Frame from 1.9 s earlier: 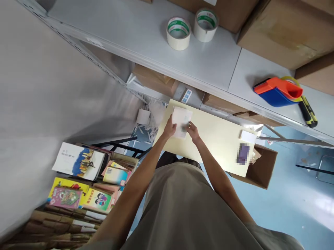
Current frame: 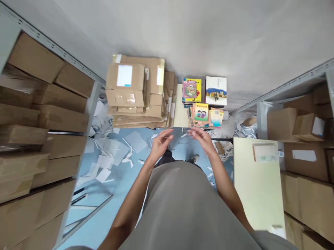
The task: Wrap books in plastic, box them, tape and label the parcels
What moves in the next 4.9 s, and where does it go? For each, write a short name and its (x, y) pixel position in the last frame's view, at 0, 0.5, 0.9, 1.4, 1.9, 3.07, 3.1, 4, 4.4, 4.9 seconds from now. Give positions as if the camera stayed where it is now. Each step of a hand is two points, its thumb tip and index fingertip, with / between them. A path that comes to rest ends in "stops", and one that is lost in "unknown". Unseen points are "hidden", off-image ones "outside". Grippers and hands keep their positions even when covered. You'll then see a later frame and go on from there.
large flattened cardboard box with yellow tape: (150, 85) (151, 89) (152, 90) (154, 91) hidden (193, 102) (193, 102) (242, 186) (283, 208) (290, 210)
small flattened cardboard box with white and blue label: (126, 86) (126, 86) (124, 85) (121, 84) (122, 83) (123, 87) (122, 86) (133, 89) (133, 89) hidden
left hand: (173, 136)/(174, 131) (143, 114)/(138, 97) (139, 112)/(140, 100) (139, 110)/(140, 98) (141, 110)/(142, 98) (137, 107)/(139, 99) (137, 106)/(139, 99) (234, 145)/(232, 138) (280, 175)/(275, 165) (287, 180)/(286, 175)
right hand: (192, 132)/(190, 128) (154, 114)/(159, 117) (159, 112)/(162, 115) (171, 106)/(175, 111) unknown

